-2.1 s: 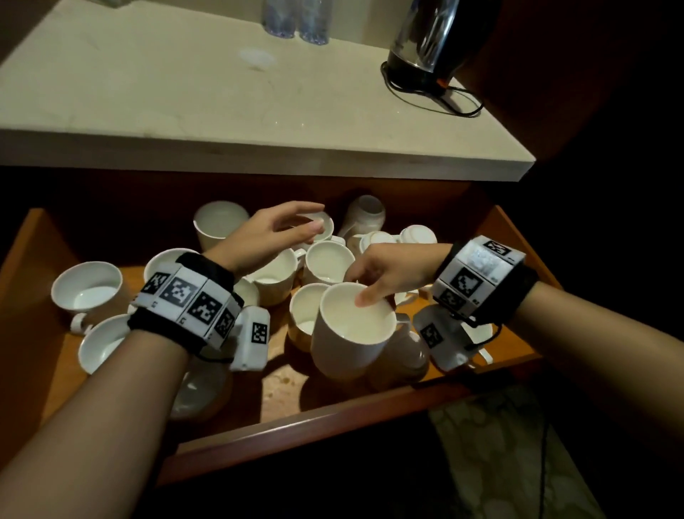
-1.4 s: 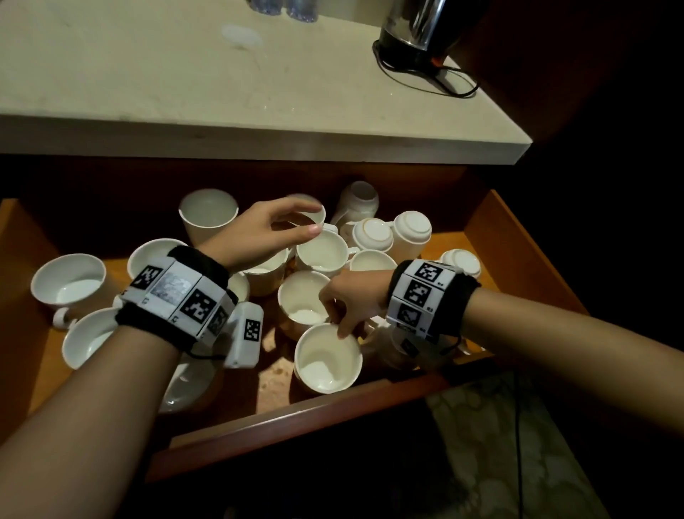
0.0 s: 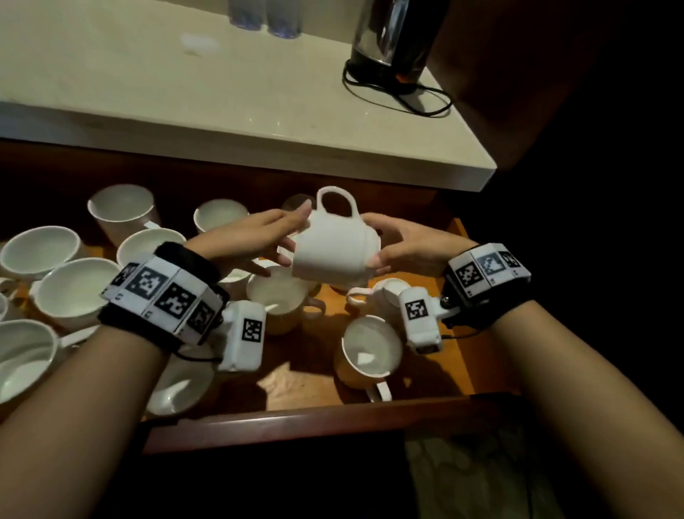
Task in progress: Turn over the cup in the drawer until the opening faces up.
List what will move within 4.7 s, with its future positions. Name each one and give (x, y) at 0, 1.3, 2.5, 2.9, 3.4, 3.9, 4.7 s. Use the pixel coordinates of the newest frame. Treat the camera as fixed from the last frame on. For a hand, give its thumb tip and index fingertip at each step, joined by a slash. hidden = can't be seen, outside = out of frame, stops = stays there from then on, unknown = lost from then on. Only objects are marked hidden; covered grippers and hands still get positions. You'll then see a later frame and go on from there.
white mug: (335, 247) (286, 350) (290, 361) stops
white mug: (389, 299) (389, 299) (389, 288) (371, 232) (361, 239) (398, 255) (397, 261)
left hand: (321, 202)/(315, 231) (296, 242)/(297, 244) (359, 244)/(351, 237) (372, 257)/(359, 224) (354, 269)/(352, 181) (350, 247)/(346, 217) (322, 235)/(315, 222)
right hand: (363, 270)/(338, 232) (295, 326)/(298, 320) (381, 291)/(382, 264) (382, 247)/(377, 209) (374, 225)/(375, 236) (418, 245)/(415, 247) (338, 266)/(343, 216)

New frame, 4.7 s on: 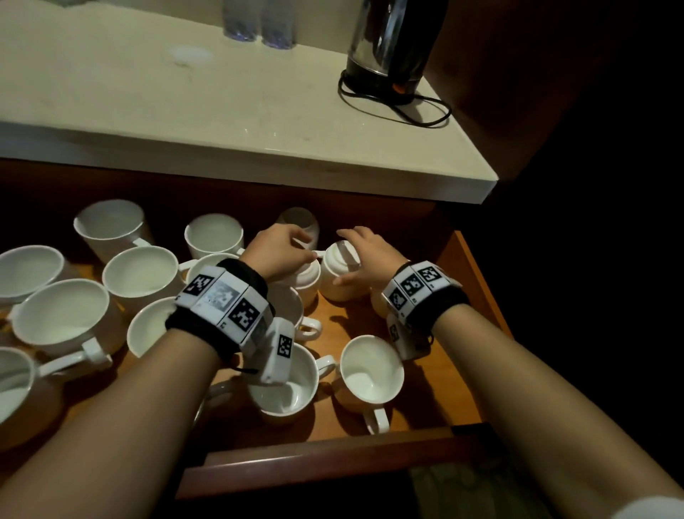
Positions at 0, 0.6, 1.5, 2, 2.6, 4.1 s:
white mug: (341, 270) (354, 248) (345, 243) (346, 289) (339, 305) (306, 301)
white mug: (306, 281) (306, 281) (306, 281) (306, 281) (306, 281) (246, 219)
left hand: (317, 252)/(310, 238) (329, 234)/(311, 218) (358, 268)/(338, 183) (324, 277)/(323, 216) (250, 243)/(259, 221) (257, 212)/(224, 177)
right hand: (335, 283)/(340, 230) (351, 257)/(361, 215) (372, 204)/(360, 236) (366, 273)/(363, 273) (343, 277)/(347, 272) (272, 211)/(277, 203)

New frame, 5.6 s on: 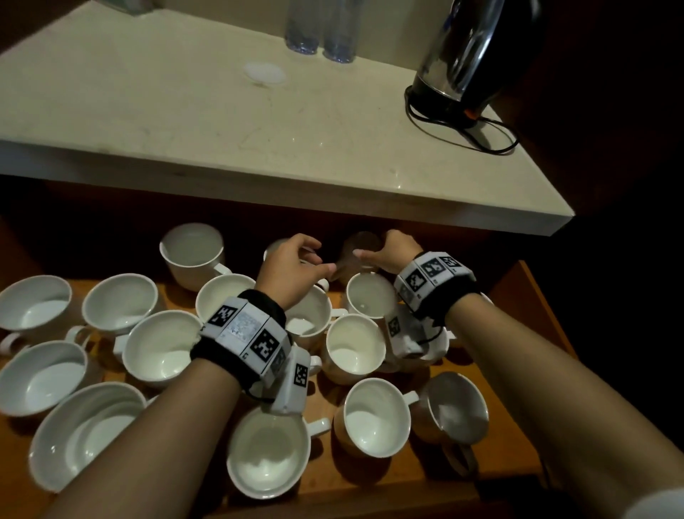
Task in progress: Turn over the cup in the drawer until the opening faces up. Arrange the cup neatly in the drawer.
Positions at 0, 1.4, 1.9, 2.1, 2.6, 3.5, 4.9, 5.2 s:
white mug: (360, 253) (411, 243) (391, 260) (388, 268) (453, 269) (423, 278) stops
white mug: (193, 254) (193, 254) (193, 254) (193, 254) (193, 254) (193, 254) (187, 253) (180, 254)
left hand: (334, 262)/(321, 242) (373, 284)/(341, 224) (391, 288)/(370, 210) (383, 296)/(377, 219) (370, 254)/(360, 209) (290, 235)/(291, 214) (149, 254)/(165, 247) (152, 264)/(167, 256)
right hand: (352, 254)/(375, 257) (420, 262)/(440, 219) (414, 277)/(402, 252) (412, 244)/(405, 250) (484, 266)/(477, 276) (445, 274)/(450, 274) (213, 252)/(230, 247) (210, 256)/(216, 258)

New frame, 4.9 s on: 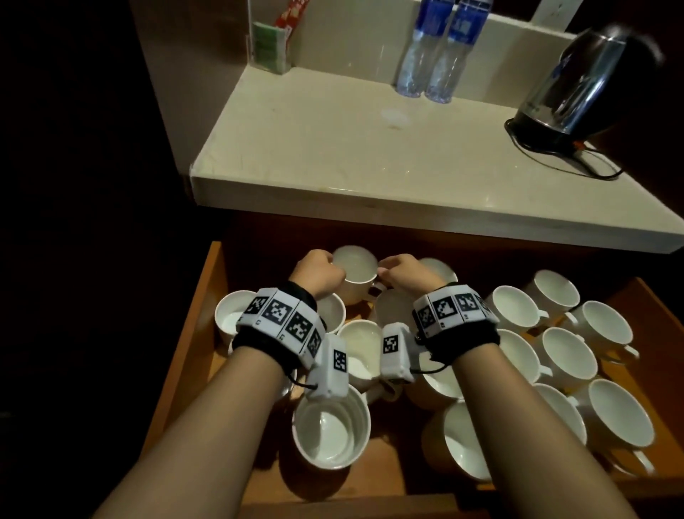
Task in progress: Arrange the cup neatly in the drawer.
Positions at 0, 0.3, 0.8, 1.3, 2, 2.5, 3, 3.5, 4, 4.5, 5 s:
white mug: (354, 272) (348, 273) (342, 272) stops
shallow white cup: (271, 379) (271, 379) (271, 379) (271, 379) (271, 379) (271, 379) (271, 379) (271, 379) (256, 389) (262, 387) (268, 385)
left hand: (335, 273)/(336, 267) (336, 282)/(337, 275) (322, 281)/(335, 277) (321, 278)/(315, 263) (280, 299)/(292, 298) (257, 297)/(269, 294) (247, 350)/(247, 353) (247, 351)/(245, 354) (250, 355)/(240, 351) (248, 361)/(238, 375) (252, 373)/(241, 371)
right hand: (379, 271)/(382, 267) (375, 274)/(371, 276) (362, 272)/(358, 277) (369, 259)/(366, 260) (332, 296)/(333, 294) (322, 287)/(319, 281) (274, 331)/(271, 327) (281, 349)/(271, 340) (284, 364)/(282, 360) (292, 369)/(286, 365) (296, 376)/(278, 350)

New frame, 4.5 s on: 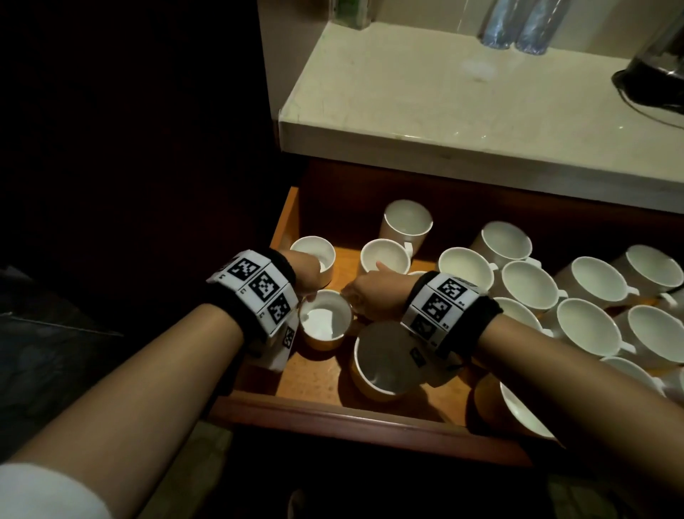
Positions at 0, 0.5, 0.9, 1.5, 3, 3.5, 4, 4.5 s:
shallow white cup: (326, 320) (333, 317) (333, 312) (333, 314) (361, 313) stops
white mug: (427, 285) (427, 285) (427, 285) (427, 285) (430, 304) (425, 294) (426, 290) (422, 286)
left hand: (317, 293)/(307, 304) (320, 304)/(309, 303) (318, 300)/(310, 299) (316, 294)/(317, 291) (383, 292)/(378, 271) (379, 345)/(370, 331) (366, 340)/(371, 332) (377, 346)/(369, 333)
right hand: (353, 308)/(347, 305) (357, 312)/(342, 290) (363, 300)/(342, 285) (362, 316)/(343, 315) (434, 321)/(438, 321) (431, 308)/(434, 308) (446, 306)/(446, 302) (422, 305)/(426, 296)

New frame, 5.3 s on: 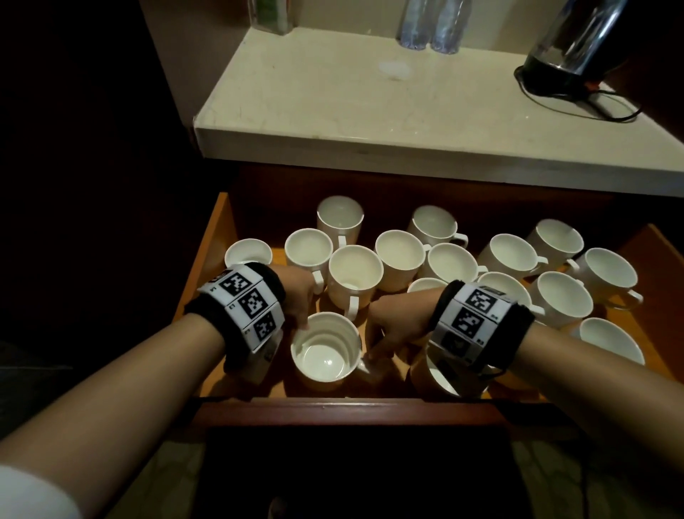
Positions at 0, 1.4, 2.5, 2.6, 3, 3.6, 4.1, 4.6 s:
white mug: (446, 375) (446, 375) (446, 375) (446, 375) (446, 367) (485, 363) (475, 357) (474, 350)
white mug: (354, 276) (350, 275) (358, 258) stops
white mug: (425, 287) (425, 287) (485, 306) (486, 304) (487, 308) (478, 316) (472, 316) (483, 322)
left hand: (307, 325)/(300, 316) (314, 274)/(312, 259) (426, 300)/(417, 306) (426, 303)/(419, 309) (414, 303)/(406, 313) (399, 285)/(400, 293) (392, 282)/(401, 278) (406, 284)/(419, 289)
right hand: (369, 350)/(371, 354) (362, 282)/(360, 272) (459, 291)/(459, 291) (456, 293)/(465, 293) (463, 343)/(468, 337) (496, 340)/(509, 335) (477, 322)/(476, 317) (481, 317)/(490, 316)

